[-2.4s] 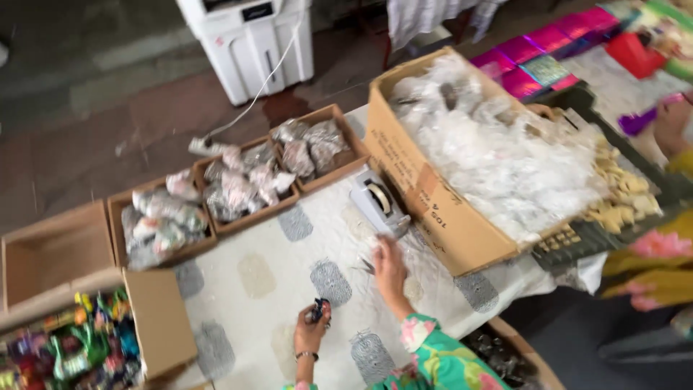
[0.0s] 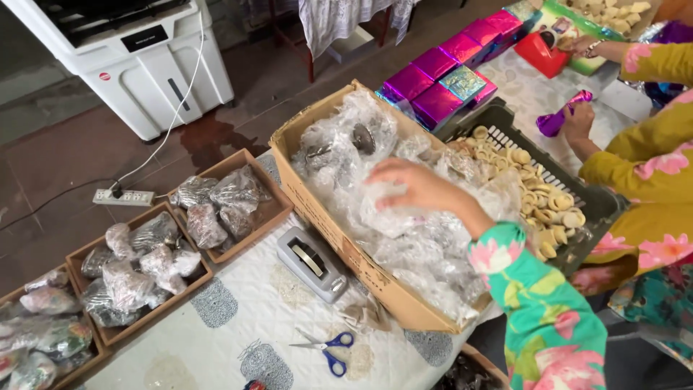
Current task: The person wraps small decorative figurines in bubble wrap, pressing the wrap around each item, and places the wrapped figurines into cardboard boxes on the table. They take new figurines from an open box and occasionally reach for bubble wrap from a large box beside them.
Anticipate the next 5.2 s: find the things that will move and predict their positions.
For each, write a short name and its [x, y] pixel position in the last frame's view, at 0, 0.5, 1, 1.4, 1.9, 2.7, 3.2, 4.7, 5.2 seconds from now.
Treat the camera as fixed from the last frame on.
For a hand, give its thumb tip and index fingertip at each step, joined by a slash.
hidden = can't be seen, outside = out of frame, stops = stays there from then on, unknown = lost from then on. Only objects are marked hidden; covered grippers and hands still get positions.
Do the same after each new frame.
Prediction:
clear piece of bubble wrap: hidden [418, 212] [457, 179] [380, 218] [371, 224] [236, 289] outside outside [295, 387]
right hand: [381, 200]/[372, 182] [434, 205]/[432, 195] [482, 157]/[483, 152] [374, 250]/[376, 237] [404, 231]/[395, 211] [407, 229]/[399, 207] [416, 244]/[412, 240] outside [305, 370]/[294, 370]

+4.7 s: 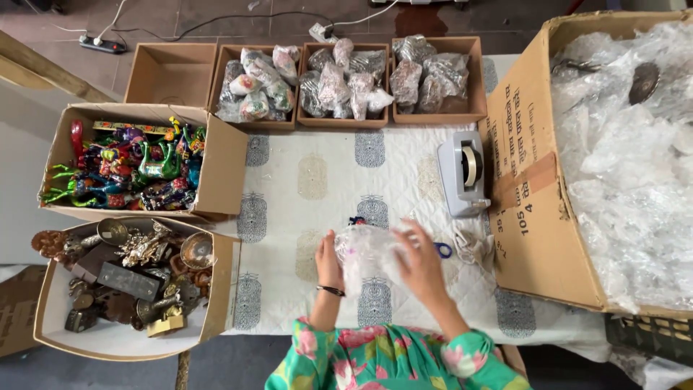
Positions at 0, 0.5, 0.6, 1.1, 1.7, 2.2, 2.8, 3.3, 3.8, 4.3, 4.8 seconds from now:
clear piece of bubble wrap: [368, 255] [408, 234] [407, 235] [396, 236] [360, 241] [356, 231] [376, 239] [371, 233] [353, 222] [356, 249] [356, 241]
left hand: [333, 234]/[341, 232] [389, 240]/[381, 226] [393, 241]/[384, 225] [378, 248]/[374, 239] [355, 259]/[353, 251] [346, 238]/[341, 238] [356, 234]/[351, 220] [355, 234]/[354, 224] [328, 218]/[325, 217] [323, 235]/[324, 231] [365, 265]/[373, 252]
right hand: [397, 253]/[393, 230] [415, 233]/[405, 228] [414, 234]/[404, 230] [401, 243]/[398, 237] [359, 255]/[364, 241] [372, 232]/[376, 222] [384, 233]/[393, 225] [373, 233]/[380, 224] [362, 237]/[374, 228] [375, 232]/[381, 230] [372, 228]/[380, 226]

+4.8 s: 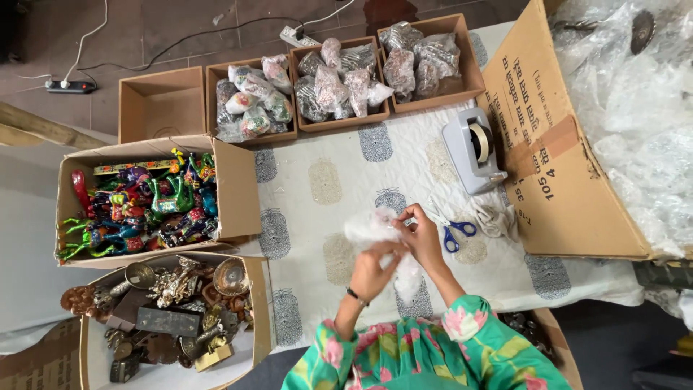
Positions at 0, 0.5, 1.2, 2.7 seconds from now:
clear piece of bubble wrap: [384, 238] [392, 251] [403, 207] [381, 224]
left hand: [400, 260]/[405, 246] [387, 249]/[382, 241] [341, 243]/[344, 243] [358, 227]/[352, 218]
right hand: [396, 222]/[404, 219] [391, 229]/[401, 222] [426, 211]/[432, 207] [372, 268]/[373, 253]

